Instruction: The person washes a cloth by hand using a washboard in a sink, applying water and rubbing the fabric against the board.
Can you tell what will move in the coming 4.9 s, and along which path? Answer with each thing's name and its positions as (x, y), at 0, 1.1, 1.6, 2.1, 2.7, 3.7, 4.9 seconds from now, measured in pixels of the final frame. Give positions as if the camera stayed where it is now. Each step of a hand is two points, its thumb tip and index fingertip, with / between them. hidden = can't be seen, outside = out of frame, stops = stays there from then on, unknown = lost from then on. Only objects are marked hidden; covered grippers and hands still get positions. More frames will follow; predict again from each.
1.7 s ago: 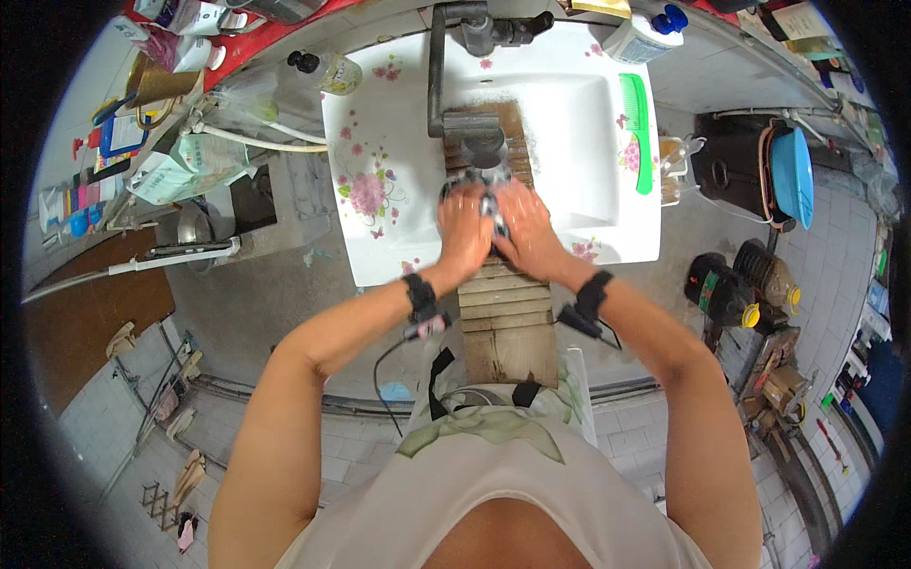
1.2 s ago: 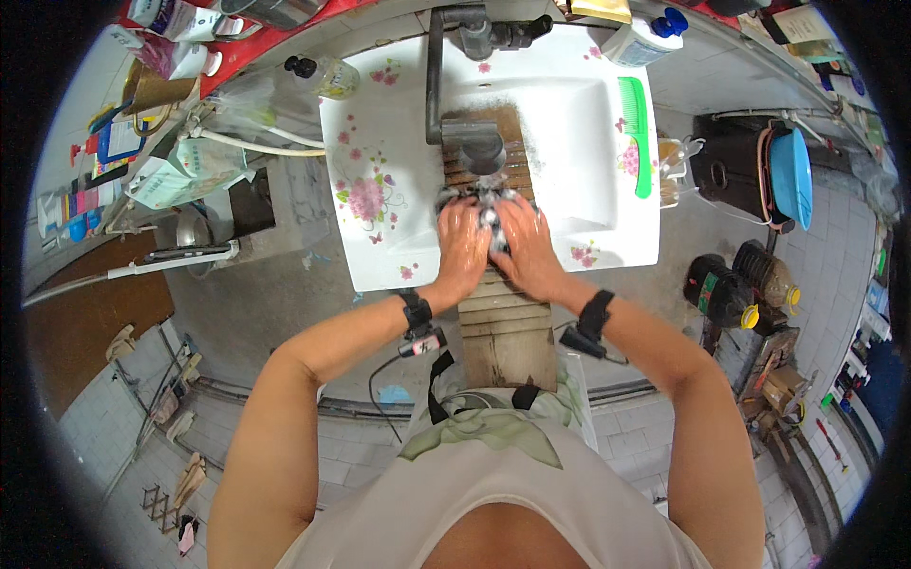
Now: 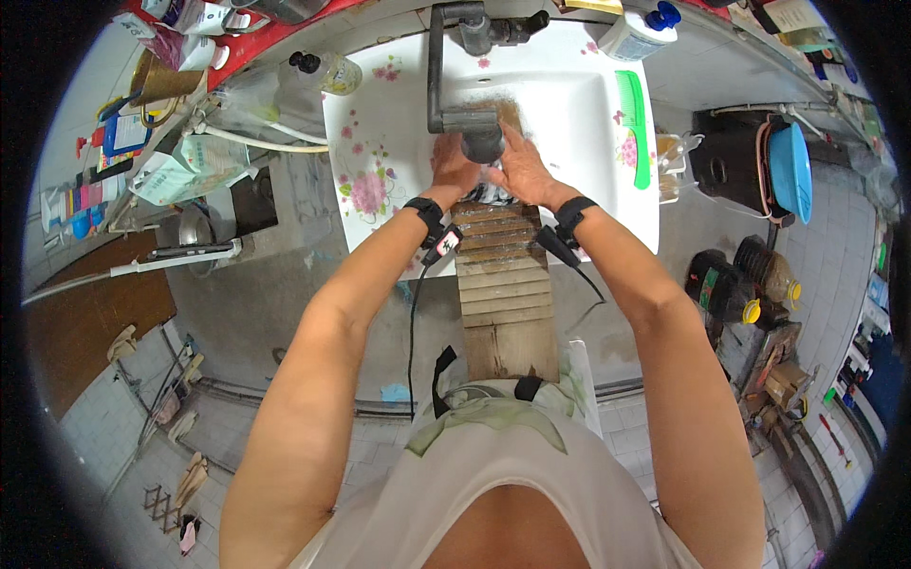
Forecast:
black and white checkered cloth: (487, 182) (485, 195) (472, 193) (484, 182) (492, 218) (488, 187) (487, 200)
left hand: (478, 154)/(466, 138) (487, 171)/(474, 166) (451, 187)/(441, 170) (440, 176)/(433, 151) (485, 176)/(480, 153) (473, 167)/(462, 150) (494, 195)/(476, 166)
right hand: (483, 179)/(490, 131) (488, 196)/(501, 170) (507, 208)/(513, 156) (528, 190)/(525, 153) (491, 184)/(489, 144) (483, 174)/(484, 134) (499, 201)/(502, 164)

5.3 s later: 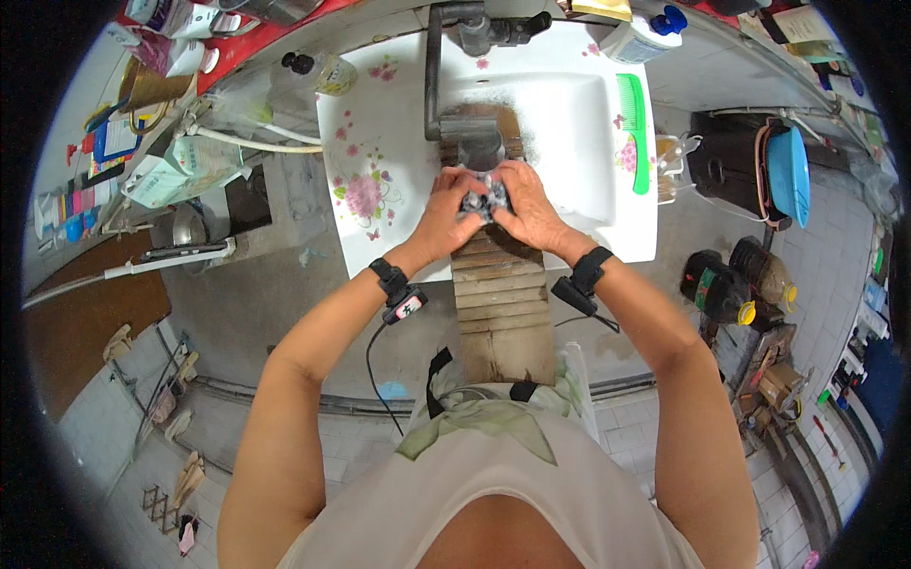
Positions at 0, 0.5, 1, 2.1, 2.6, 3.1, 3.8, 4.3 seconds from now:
black and white checkered cloth: (484, 198) (490, 208) (502, 207) (488, 209) (489, 209) (487, 214) (482, 218) (490, 221)
left hand: (482, 206)/(480, 178) (491, 210)/(487, 177) (490, 188)/(487, 163) (483, 182)/(472, 158) (493, 218)/(487, 214) (491, 185)/(488, 190) (445, 167)/(435, 133) (462, 203)/(472, 179)
right hand: (495, 203)/(495, 163) (492, 222)/(496, 179) (493, 206)/(491, 161) (476, 204)/(483, 151) (481, 250)/(490, 204) (479, 225)/(492, 195) (528, 255)/(513, 231) (498, 261)/(521, 189)

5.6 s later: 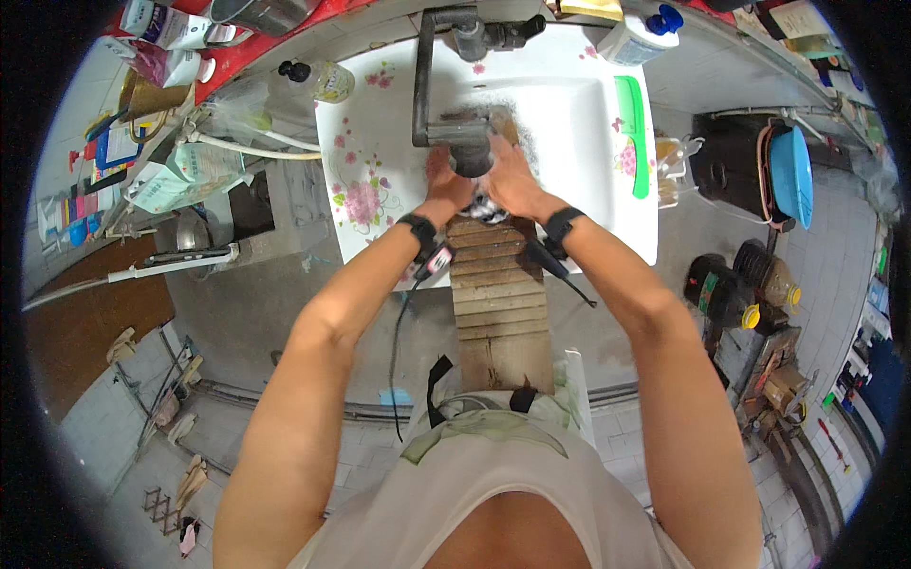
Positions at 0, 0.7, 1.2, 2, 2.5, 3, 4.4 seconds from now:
black and white checkered cloth: (484, 201) (504, 212) (527, 196) (508, 223) (517, 215) (507, 208) (515, 215)
left hand: (477, 182)/(476, 158) (505, 202)/(502, 180) (528, 211)/(510, 163) (505, 235)/(505, 229) (508, 214)/(500, 190) (518, 207)/(502, 190) (512, 248)/(503, 189)
right hand: (497, 175)/(504, 137) (512, 223)/(514, 182) (578, 81)/(591, 56) (511, 236)/(515, 207) (500, 242)/(512, 187) (510, 231)/(515, 188) (535, 229)/(533, 184)

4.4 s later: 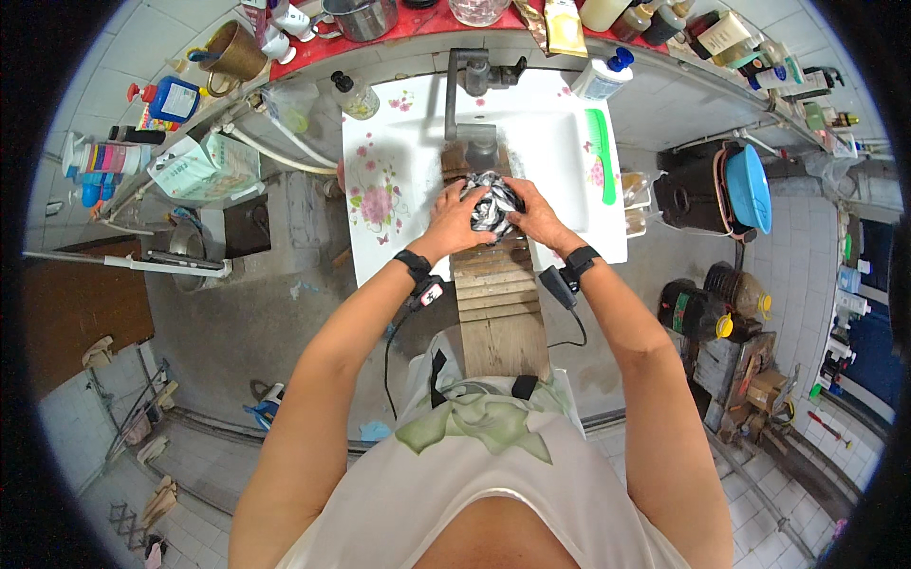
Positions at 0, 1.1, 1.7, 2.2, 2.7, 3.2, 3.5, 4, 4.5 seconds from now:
black and white checkered cloth: (491, 203) (492, 186) (489, 208) (483, 206) (484, 206) (483, 209) (478, 192) (466, 193) (478, 200)
left hand: (490, 231)/(480, 183) (493, 189)/(471, 161) (483, 220)/(479, 201) (486, 209)/(481, 190) (483, 215)/(483, 192) (478, 221)/(472, 194) (472, 189)/(457, 173) (459, 172)/(451, 163) (475, 189)/(472, 168)
right hand: (508, 214)/(504, 177) (522, 66)/(526, 73) (495, 219)/(495, 197) (487, 220)/(491, 189) (490, 223)/(489, 190) (496, 223)/(496, 191) (495, 189)/(492, 154) (477, 167)/(478, 143) (478, 176)/(479, 149)

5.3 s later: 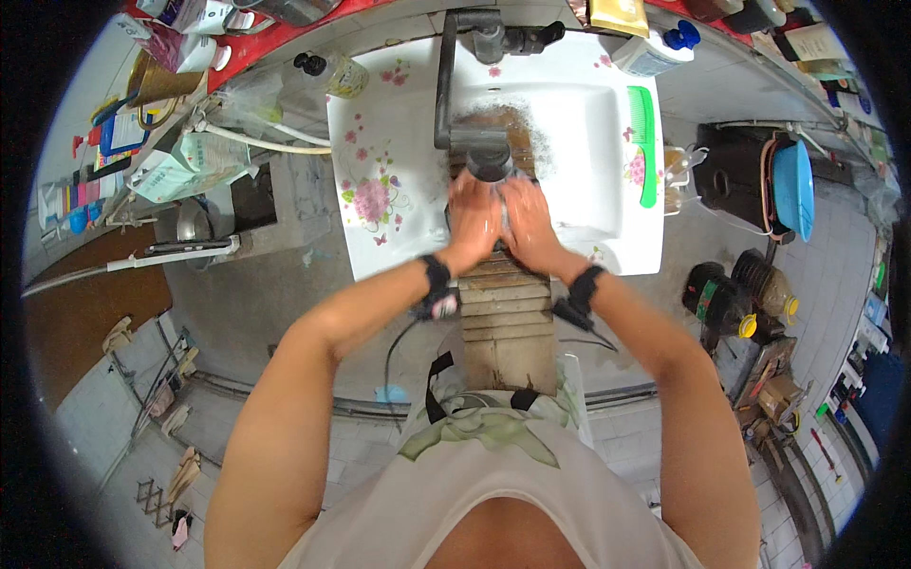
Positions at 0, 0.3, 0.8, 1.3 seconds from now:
right hand: (494, 227)/(497, 188) (495, 233)/(502, 193) (492, 237)/(494, 195) (483, 251)/(497, 185)

